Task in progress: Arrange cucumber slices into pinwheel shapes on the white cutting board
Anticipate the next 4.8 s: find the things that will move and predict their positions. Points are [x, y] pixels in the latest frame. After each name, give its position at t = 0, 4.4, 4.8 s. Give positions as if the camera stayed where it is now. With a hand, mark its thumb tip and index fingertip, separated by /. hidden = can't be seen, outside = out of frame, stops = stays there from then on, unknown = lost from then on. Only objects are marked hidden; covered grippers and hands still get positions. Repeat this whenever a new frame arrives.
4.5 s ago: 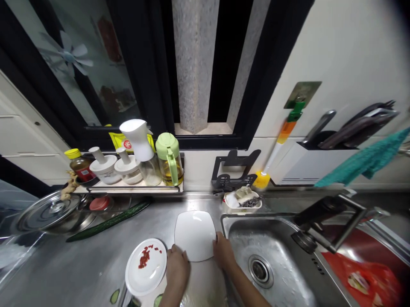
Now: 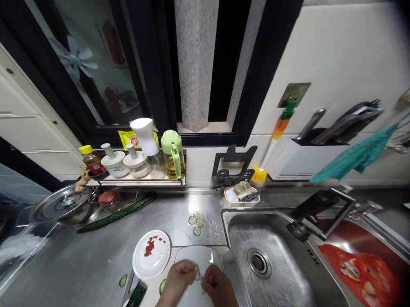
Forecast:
thin cucumber slice: [198, 274] [196, 255] [196, 255]
thin cucumber slice: hidden [190, 293] [192, 284]
right hand: [206, 284]/[206, 282] [194, 292]/[192, 291] [200, 281]/[198, 283]

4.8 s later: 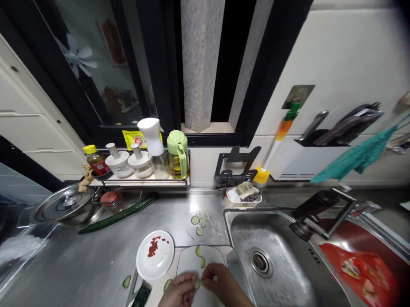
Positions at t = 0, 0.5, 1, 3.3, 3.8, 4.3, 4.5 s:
thin cucumber slice: [197, 284] [200, 265] [200, 258] stops
thin cucumber slice: hidden hidden hidden [170, 286] [171, 286] [176, 290] [189, 293]
left hand: [196, 279]/[194, 277] [194, 266]/[195, 268] [192, 256]/[195, 259] [166, 286]/[167, 279] [167, 285]/[169, 285] [172, 287]/[169, 296] [187, 287]/[183, 295]
right hand: [206, 282]/[203, 283] [209, 260]/[204, 263] [206, 249]/[203, 251] unknown

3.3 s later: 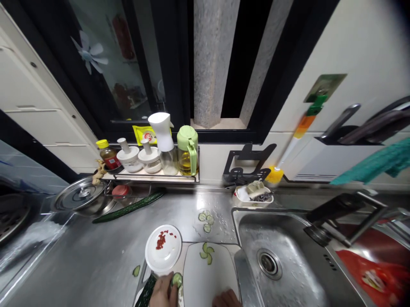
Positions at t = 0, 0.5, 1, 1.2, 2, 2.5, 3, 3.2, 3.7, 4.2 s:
thin cucumber slice: [177, 280] [178, 279] [183, 284] [196, 289] [222, 295] [226, 282] [227, 279] [227, 279] stops
left hand: [174, 279]/[174, 272] [174, 278]/[176, 279] [179, 281]/[176, 289] [194, 283]/[190, 289] [225, 292]/[224, 288] [220, 283]/[220, 284] [216, 281]/[221, 286] [216, 282]/[221, 284] [217, 281]/[223, 286] [217, 281]/[222, 287]

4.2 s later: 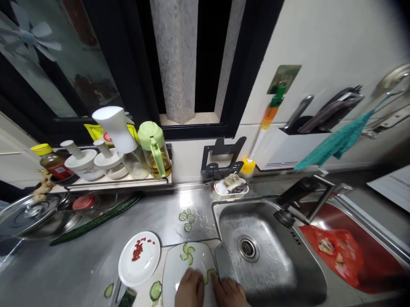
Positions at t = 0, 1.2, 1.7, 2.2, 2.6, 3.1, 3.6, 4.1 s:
thin cucumber slice: hidden [157, 287] [158, 288] [163, 291] [185, 299] [199, 297] [206, 286] [208, 278]
left hand: [199, 278]/[203, 283] [153, 286]/[156, 279] [152, 287]/[155, 289] [159, 290]/[160, 289] [185, 292]/[182, 289] [200, 291]/[198, 292] [203, 284]/[201, 284] [200, 271]/[206, 273]

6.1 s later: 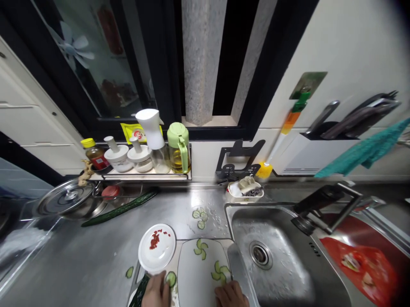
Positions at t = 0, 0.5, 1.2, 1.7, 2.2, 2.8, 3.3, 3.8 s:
thin cucumber slice: [171, 279] [171, 278] [197, 295] [205, 299] [205, 293] [204, 301] [204, 304] [204, 305]
left hand: [165, 277]/[166, 271] [166, 277]/[168, 279] [197, 289]/[194, 291] [201, 281]/[202, 296] [206, 289]/[203, 286] [197, 291]/[202, 294] [196, 288]/[201, 287] [195, 287]/[199, 293]

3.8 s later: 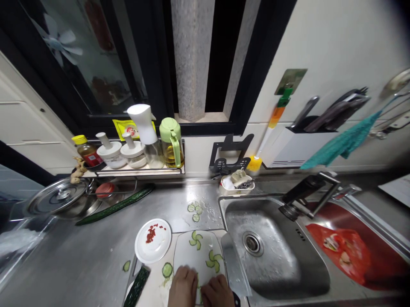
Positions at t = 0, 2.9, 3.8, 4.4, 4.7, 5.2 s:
thin cucumber slice: [167, 269] [195, 275] [197, 285] stops
left hand: [191, 274]/[195, 280] [195, 261]/[199, 274] [188, 287]/[192, 290] [189, 289]/[193, 290] [189, 290]/[193, 288] [190, 285]/[194, 291]
right hand: [203, 291]/[204, 293] [199, 274]/[199, 276] [204, 277]/[202, 279] stops

